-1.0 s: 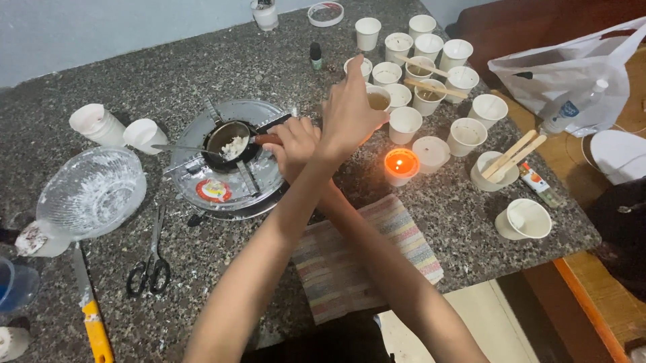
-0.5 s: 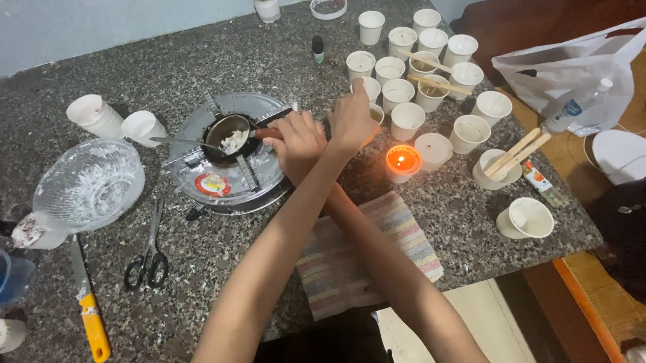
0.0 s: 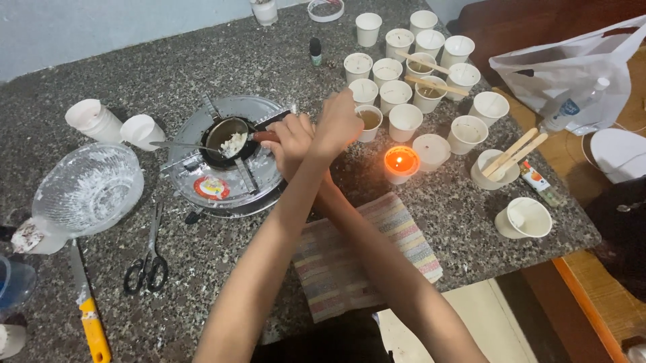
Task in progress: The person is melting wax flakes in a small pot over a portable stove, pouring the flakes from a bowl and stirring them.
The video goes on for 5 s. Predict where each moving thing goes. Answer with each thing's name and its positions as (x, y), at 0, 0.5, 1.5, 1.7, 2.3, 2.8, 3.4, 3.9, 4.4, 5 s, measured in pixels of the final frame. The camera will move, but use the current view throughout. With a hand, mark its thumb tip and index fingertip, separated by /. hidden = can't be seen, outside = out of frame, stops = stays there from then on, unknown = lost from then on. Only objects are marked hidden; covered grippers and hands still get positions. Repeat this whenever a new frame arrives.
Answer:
left hand: (356, 123)/(351, 99) (352, 106)/(358, 108) (362, 110)/(366, 112) (363, 114)/(368, 116) (356, 119)/(367, 122) (356, 114)/(368, 111) (353, 114)/(366, 111) (353, 114)/(366, 105) (325, 67)/(318, 40) (144, 127)/(136, 161)

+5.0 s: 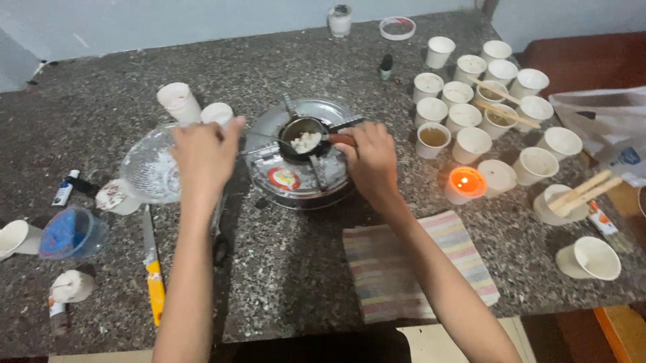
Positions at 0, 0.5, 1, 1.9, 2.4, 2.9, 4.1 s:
metal stirring spoon: (265, 137) (272, 134) (279, 129) (271, 119) (292, 123) (273, 122) (269, 123)
left hand: (241, 117)/(224, 146) (283, 107)/(279, 118) (280, 99)/(278, 98) (263, 83)/(254, 100) (292, 97)/(279, 100) (266, 88)/(262, 99) (261, 89)/(257, 93)

